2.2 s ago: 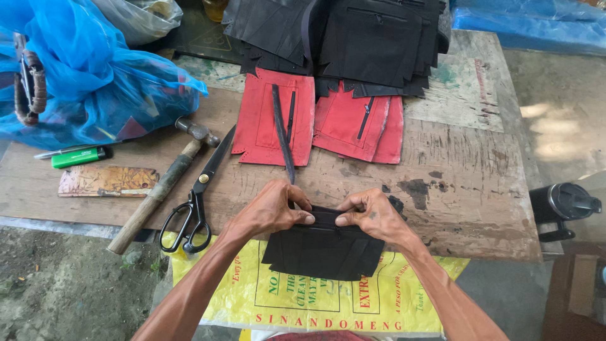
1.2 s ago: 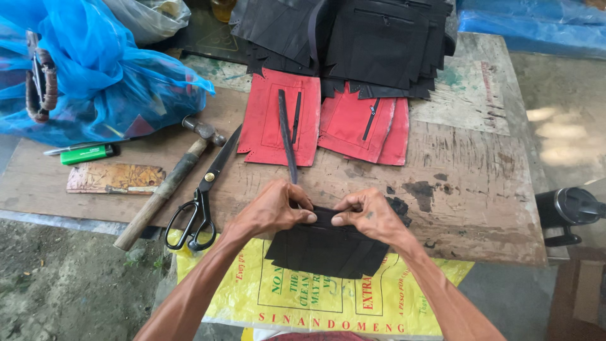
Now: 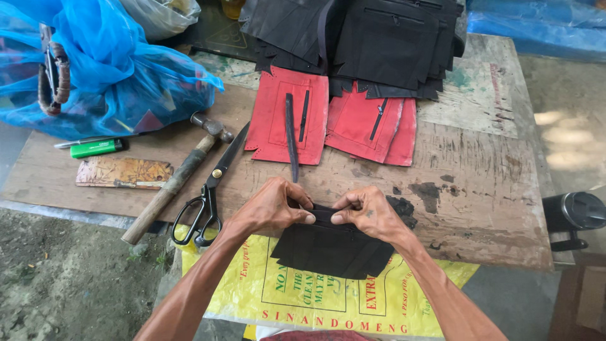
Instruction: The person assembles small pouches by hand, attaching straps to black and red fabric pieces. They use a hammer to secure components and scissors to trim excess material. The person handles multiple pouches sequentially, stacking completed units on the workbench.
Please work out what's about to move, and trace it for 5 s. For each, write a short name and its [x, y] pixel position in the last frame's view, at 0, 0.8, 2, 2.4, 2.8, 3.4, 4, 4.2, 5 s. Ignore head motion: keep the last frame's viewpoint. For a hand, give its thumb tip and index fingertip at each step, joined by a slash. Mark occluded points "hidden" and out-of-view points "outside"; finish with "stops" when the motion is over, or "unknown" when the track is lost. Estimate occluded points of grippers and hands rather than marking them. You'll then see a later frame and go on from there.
thin black strap: [292, 142] [290, 143] [289, 145] [290, 146] [289, 147] [288, 147] [287, 149] [285, 150] [287, 161]
right hand: [337, 220]/[335, 211] [331, 221]/[330, 211] [331, 217]/[330, 209] [325, 223]/[323, 210] [330, 221]/[329, 211] [330, 219]/[330, 212] [320, 218]/[321, 209] [327, 221]/[328, 213] [327, 221]/[328, 215]

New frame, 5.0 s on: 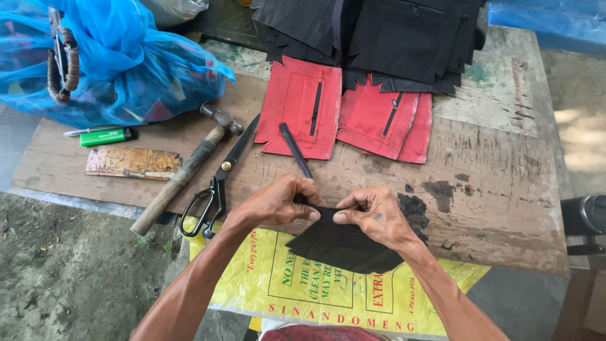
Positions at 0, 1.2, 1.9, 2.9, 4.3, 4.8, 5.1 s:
black zippered pouch panel: [347, 242] [343, 244] [357, 240] [386, 240] [431, 232] [412, 232] [402, 235]
black pouch panel with red lining: [299, 109] [299, 109] [299, 109] [299, 109] [296, 96] [243, 188] [248, 203]
thin black strap: [297, 154] [305, 162] [307, 154] [302, 144] [416, 149] [371, 164] [327, 164]
left hand: [317, 221]/[321, 210] [325, 217]/[321, 215] [322, 195]/[314, 200] [351, 197]/[353, 192] [242, 94]/[248, 78] [279, 184]/[277, 140] [279, 173]/[275, 151]
right hand: [337, 218]/[338, 211] [345, 223]/[350, 221] [418, 236]/[413, 217] [361, 197]/[360, 195] [459, 188]/[457, 181] [404, 190]/[403, 187] [375, 191]/[373, 185]

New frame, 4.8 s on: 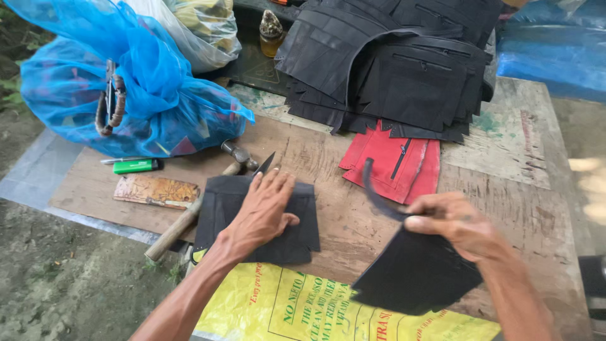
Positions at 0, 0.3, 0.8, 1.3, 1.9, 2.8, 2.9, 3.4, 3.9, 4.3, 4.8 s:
black zippered pouch panel: [419, 268] [410, 272] [415, 274] [418, 278] [418, 291] [422, 293] [425, 287] [445, 276] [437, 281] [447, 284] [446, 280]
black pouch panel with red lining: [259, 220] [262, 234] [310, 251] [312, 247] [313, 257] [313, 255] [308, 244] [298, 232] stops
thin black strap: [377, 201] [336, 200] [339, 181] [347, 178] [352, 180] [357, 177] [363, 180] [400, 190] [390, 199] [403, 207] [404, 203]
large black scissors: [260, 169] [260, 169] [260, 169] [260, 169] [260, 169] [260, 169] [260, 169] [231, 210] [263, 224] [373, 295] [382, 287]
left hand: [291, 217]/[291, 177] [291, 207]/[288, 187] [363, 231]/[362, 227] [368, 229]/[369, 227] [367, 233]/[366, 233] [367, 234]/[369, 232] [367, 228]/[366, 224] [226, 246]/[216, 232] [246, 301]/[249, 283] outside outside/[358, 321]
right hand: [408, 226]/[408, 223] [382, 227]/[381, 220] [385, 231]/[384, 229] [388, 234]/[386, 232] [386, 244]/[381, 241] [390, 248]/[386, 245] [396, 243]/[391, 240] [450, 224]/[443, 218] [436, 236]/[433, 231] [464, 243]/[459, 242] [464, 238]/[461, 238]

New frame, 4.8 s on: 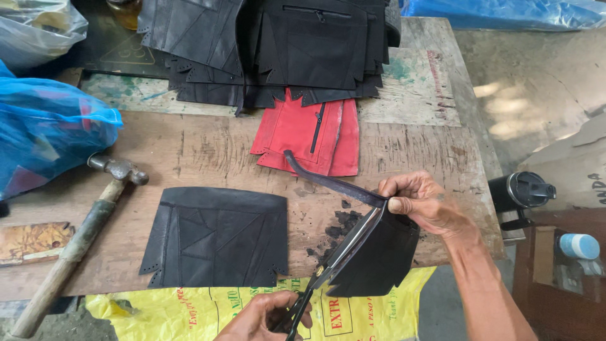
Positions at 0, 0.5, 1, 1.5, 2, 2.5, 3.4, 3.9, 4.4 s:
black zippered pouch panel: [381, 254] [382, 253] [380, 258] [375, 254] [367, 252] [364, 251] [373, 258] [376, 263] [373, 269]
black pouch panel with red lining: [217, 238] [217, 238] [217, 238] [217, 238] [217, 238] [217, 238] [255, 248] [264, 250] [263, 255]
thin black strap: [329, 182] [329, 183] [330, 186] [331, 184] [315, 186] [306, 186] [280, 157] [293, 151] [295, 152]
large black scissors: [322, 275] [322, 275] [329, 284] [281, 266] [120, 248] [124, 219] stops
left hand: [303, 340]/[304, 315] [301, 337]/[305, 324] outside/[310, 317] [254, 331]/[265, 291] [104, 306]/[85, 277] [226, 225]/[212, 208] [307, 236]/[309, 224] [319, 220]/[320, 216] [320, 225]/[320, 220]
right hand: [392, 208]/[390, 206] [391, 206]/[388, 204] [393, 210]/[388, 209] [388, 208]/[385, 199] [364, 208]/[361, 204] [353, 208]/[350, 205] [340, 217]/[336, 213] [341, 225]/[337, 224] [341, 229]/[338, 228]

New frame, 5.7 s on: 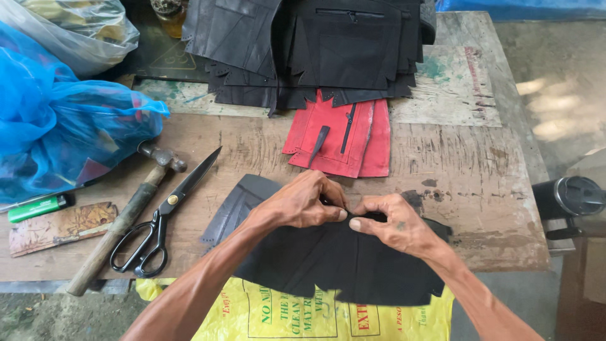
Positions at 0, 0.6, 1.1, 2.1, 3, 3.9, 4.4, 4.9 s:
thin black strap: [315, 152] [316, 153] [311, 150] [317, 155] [306, 155] [293, 159] stops
left hand: [337, 219]/[340, 213] [334, 218]/[338, 213] [328, 215]/[329, 209] [322, 220]/[324, 202] [311, 217]/[314, 198] [302, 221]/[300, 199] stops
right hand: [353, 224]/[351, 216] [386, 208]/[370, 177] [424, 199]/[409, 181] [346, 223]/[345, 190] [338, 217]/[339, 206] [344, 222]/[343, 210] stops

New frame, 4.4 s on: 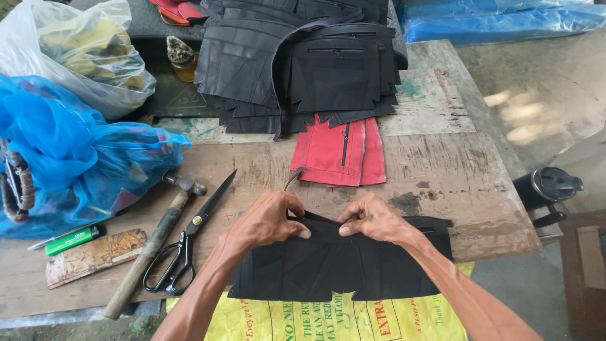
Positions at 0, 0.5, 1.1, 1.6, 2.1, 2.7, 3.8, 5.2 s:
thin black strap: [291, 178] [289, 179] [286, 183] [271, 189] [299, 219] [294, 222] [287, 221] [266, 224]
left hand: [307, 233]/[301, 216] [304, 231]/[300, 215] [303, 233]/[298, 221] [291, 235]/[287, 218] [289, 233]/[285, 218] [281, 239]/[277, 222] [277, 235]/[272, 224] [250, 238]/[248, 225]
right hand: [342, 233]/[339, 223] [341, 233]/[339, 224] [331, 234]/[334, 227] [323, 234]/[323, 224] [322, 235]/[322, 224] [318, 235]/[317, 225] [306, 234]/[305, 226] [287, 235]/[287, 224]

